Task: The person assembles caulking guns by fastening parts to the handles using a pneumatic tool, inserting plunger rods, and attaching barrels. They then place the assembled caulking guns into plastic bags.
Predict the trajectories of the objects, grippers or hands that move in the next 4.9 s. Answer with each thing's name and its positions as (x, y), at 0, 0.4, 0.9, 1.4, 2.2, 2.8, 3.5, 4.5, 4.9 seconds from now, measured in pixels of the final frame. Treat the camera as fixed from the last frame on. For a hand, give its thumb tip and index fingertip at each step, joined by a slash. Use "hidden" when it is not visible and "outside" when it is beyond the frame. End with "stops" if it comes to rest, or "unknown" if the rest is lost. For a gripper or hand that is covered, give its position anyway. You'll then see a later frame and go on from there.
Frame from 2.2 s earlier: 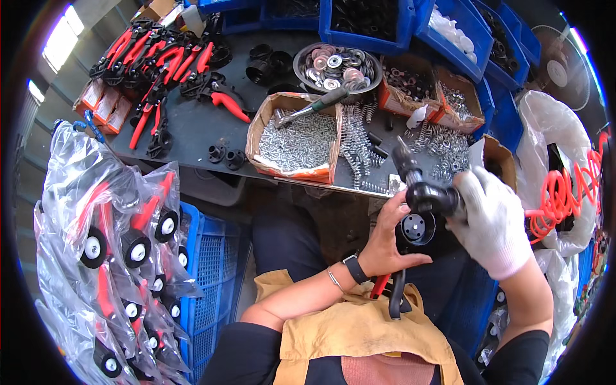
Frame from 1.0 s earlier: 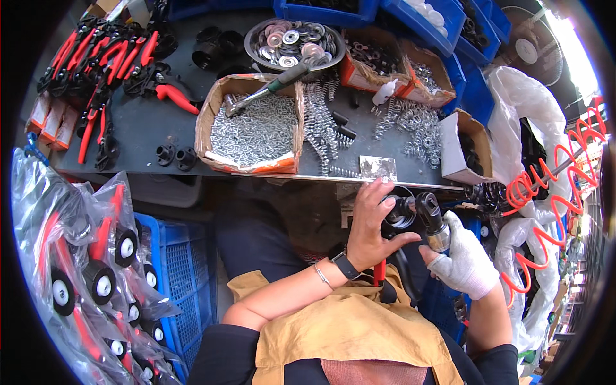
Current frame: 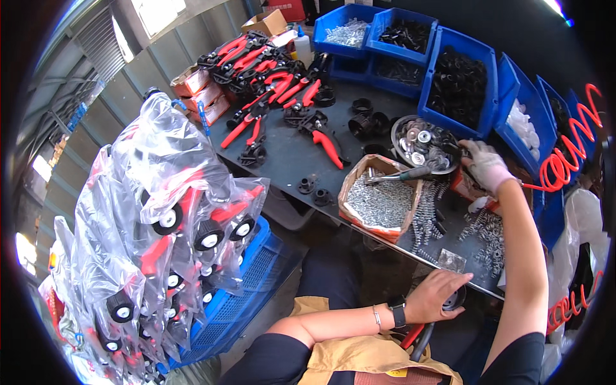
caulking gun with red and black handle: (445, 302) (447, 302) (426, 290) (441, 299) stops
left hand: (460, 306)/(470, 272) (457, 307)/(464, 277) (439, 305)/(448, 273) (513, 124)/(512, 124) (380, 115)/(381, 115) (383, 145)/(389, 134) (390, 121)/(387, 113) (428, 296)/(448, 293) (437, 298)/(454, 292)
right hand: (464, 161)/(463, 140) (417, 309)/(421, 295) (413, 302)/(415, 297) (493, 201)/(492, 197) (456, 293)/(462, 291) (445, 302)/(469, 296) (470, 288)/(460, 285) (504, 254)/(490, 264) (501, 197)/(501, 195)

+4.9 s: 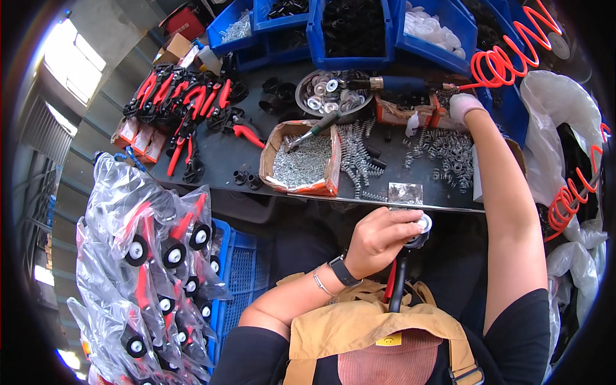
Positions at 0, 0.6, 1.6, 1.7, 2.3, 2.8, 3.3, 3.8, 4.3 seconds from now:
caulking gun with red and black handle: (412, 241) (412, 241) (406, 238) (411, 239) (410, 245) (398, 275) (401, 120) (314, 126) (412, 211)
white plastic disc: (421, 224) (422, 220) (415, 223) (417, 224) (412, 226) (422, 252) (329, 41) (178, 21) (196, 24)
left hand: (407, 236)/(419, 225) (435, 236)/(428, 201) (424, 239)/(416, 197) (418, 233)/(403, 188) (414, 231)/(404, 192) (424, 275)/(435, 239) (371, 221)/(366, 153) (356, 183)/(333, 167) (428, 263)/(426, 244)
right hand: (457, 111)/(457, 109) (454, 106)/(454, 102) (433, 247)/(422, 224) (422, 247)/(417, 220) (429, 240)/(415, 230) (445, 232)/(450, 207) (472, 268)/(470, 267) (437, 277)/(430, 271) (582, 185)/(581, 194)

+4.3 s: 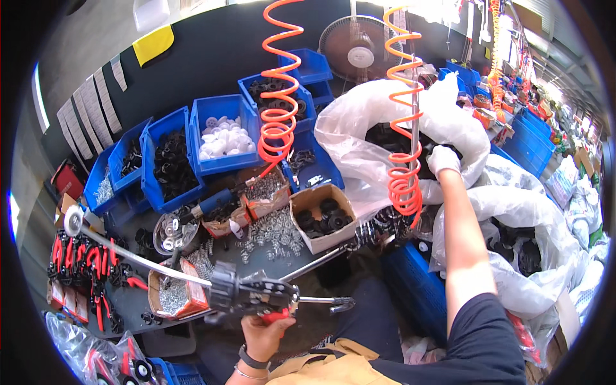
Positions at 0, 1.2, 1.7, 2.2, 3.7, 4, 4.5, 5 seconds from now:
caulking gun with red and black handle: (252, 294) (364, 301) (337, 313) (334, 335) (262, 313) (248, 307) stops
black pneumatic screwdriver: hidden hidden hidden hidden hidden (395, 234) (411, 261) (412, 247)
white plastic disc: (73, 220) (111, 267) (153, 205) (212, 173) (193, 188) (177, 203) stops
round metal washer: (75, 221) (116, 269) (156, 208) (214, 176) (194, 190) (177, 204) stops
black plastic housing cover: hidden (387, 300) (344, 321) (336, 343) (262, 325) (248, 318) stops
black plastic housing cover: hidden hidden hidden (511, 241) (270, 320) (256, 314) stops
left hand: (293, 321)/(282, 310) (365, 324)/(369, 319) (335, 331)/(335, 301) (335, 360)/(336, 322) (263, 303)/(271, 298) (251, 298)/(257, 316) (192, 299)/(190, 294) (157, 259)/(159, 260)
right hand: (429, 150)/(435, 156) (375, 312)/(408, 270) (388, 333)/(390, 326) (513, 241)/(522, 236) (401, 255)/(412, 243) (387, 241)/(407, 231) (406, 274)/(418, 259) (402, 253)/(398, 218)

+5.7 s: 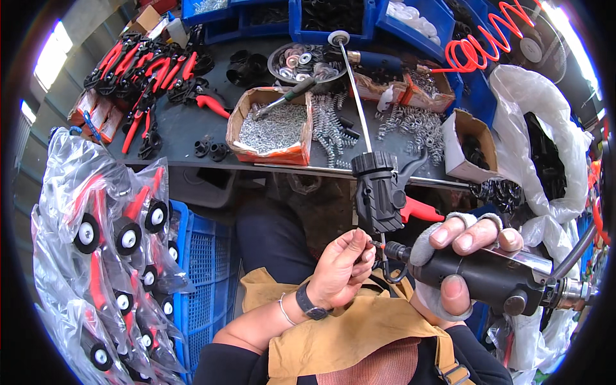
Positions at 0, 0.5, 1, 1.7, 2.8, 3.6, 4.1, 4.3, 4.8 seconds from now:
black pneumatic screwdriver: (481, 274) (489, 277) (470, 186) (492, 224) (491, 278) (472, 156) (507, 238) (502, 248) (503, 268)
left hand: (355, 229)/(369, 244) (367, 234)/(381, 250) (368, 212)/(357, 222) (334, 207)/(345, 200) (373, 255)/(382, 260) (355, 202)/(359, 200) (367, 218)/(379, 231) (371, 223)/(385, 239) (373, 228)/(389, 243)
right hand: (444, 297)/(508, 226) (468, 296)/(523, 228) (441, 186)/(481, 122) (489, 232)/(526, 166) (465, 311)/(524, 234) (446, 154)/(470, 118) (510, 265)/(544, 195) (493, 289)/(540, 214) (487, 309)/(537, 227)

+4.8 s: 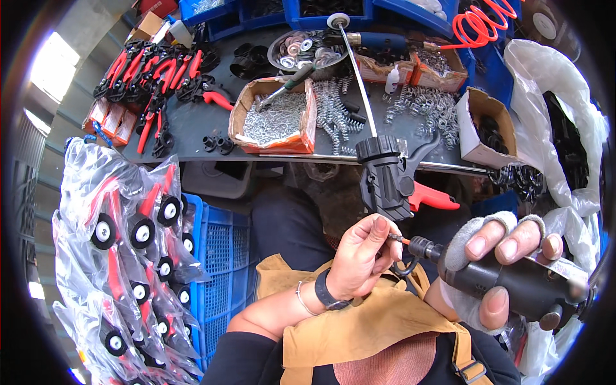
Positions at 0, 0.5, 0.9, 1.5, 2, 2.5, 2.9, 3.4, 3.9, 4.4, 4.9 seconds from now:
caulking gun with red and black handle: (386, 179) (386, 179) (386, 179) (386, 179) (392, 180) (355, 161) (350, 151) (410, 127) (437, 142) (419, 149) (432, 153)
black pneumatic screwdriver: (505, 279) (503, 291) (494, 251) (514, 240) (519, 216) hidden hidden hidden hidden hidden hidden
white plastic disc: (338, 21) (338, 21) (338, 21) (338, 21) (355, 21) (353, 29) (359, 30) hidden hidden hidden hidden
round metal washer: (338, 22) (338, 22) (338, 22) (338, 22) (355, 22) (353, 30) (360, 32) hidden hidden hidden hidden
black plastic housing cover: (392, 190) (392, 190) (392, 190) (392, 190) (394, 193) (354, 179) (346, 168) (405, 154) (427, 167) (412, 159) (423, 170)
white and pink woven sack: hidden hidden hidden hidden hidden (437, 339) (405, 330) (398, 357) (443, 382) hidden hidden
left hand: (377, 218)/(395, 234) (377, 222)/(401, 237) (329, 175)/(335, 191) (358, 166)/(328, 184) (365, 191)/(330, 139) (337, 139)/(330, 118) (328, 130)/(338, 128) (388, 124)/(386, 93) (448, 150)/(429, 99) (420, 139)/(427, 114) (444, 150)/(430, 105)
right hand: (481, 325)/(552, 232) (477, 335)/(550, 254) (477, 267)/(524, 191) (504, 238)/(533, 180) (502, 211)/(521, 216) (424, 356)/(437, 361) (386, 328)/(395, 344) outside outside unknown

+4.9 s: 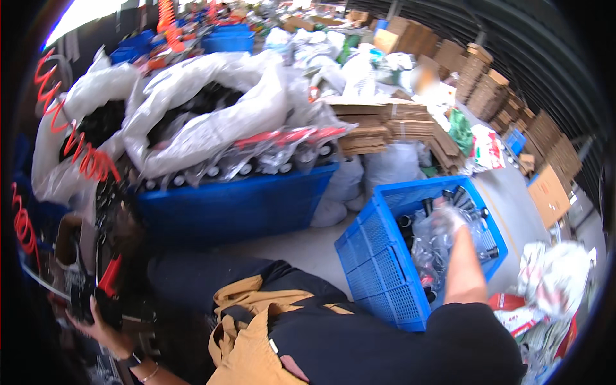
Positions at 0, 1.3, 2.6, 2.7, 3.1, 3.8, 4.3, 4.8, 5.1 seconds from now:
caulking gun with red and black handle: (94, 301) (102, 303) (72, 275) (76, 260) (99, 247) (96, 249) (84, 195) (162, 220) (190, 223)
white plastic disc: hidden hidden hidden hidden hidden hidden hidden (324, 171) (351, 180)
round metal washer: hidden hidden hidden hidden hidden hidden hidden (322, 174) (349, 182)
black plastic housing cover: (106, 310) (106, 297) (84, 268) (90, 253) (116, 242) (115, 248) (105, 199) hidden hidden
blue plastic crate of barrels: (419, 250) (373, 242) (388, 248) (392, 254) (389, 233) stops
black tube barrel: hidden hidden hidden hidden hidden hidden (361, 264) (346, 246) (366, 186)
left hand: (89, 292)/(69, 296) (97, 302)/(77, 298) (58, 292)/(59, 277) (62, 280)/(64, 265) (83, 257)/(87, 241) (85, 250)/(78, 241) (90, 214)/(78, 194) (159, 238)/(151, 201) (175, 242)/(181, 208)
right hand: (446, 211)/(444, 215) (319, 227)/(326, 212) (296, 268)/(295, 265) (300, 275)/(299, 272) (291, 220)/(294, 212) (362, 191)/(370, 198) (338, 273)/(332, 265) (349, 255)/(353, 237) (356, 201)/(363, 172)

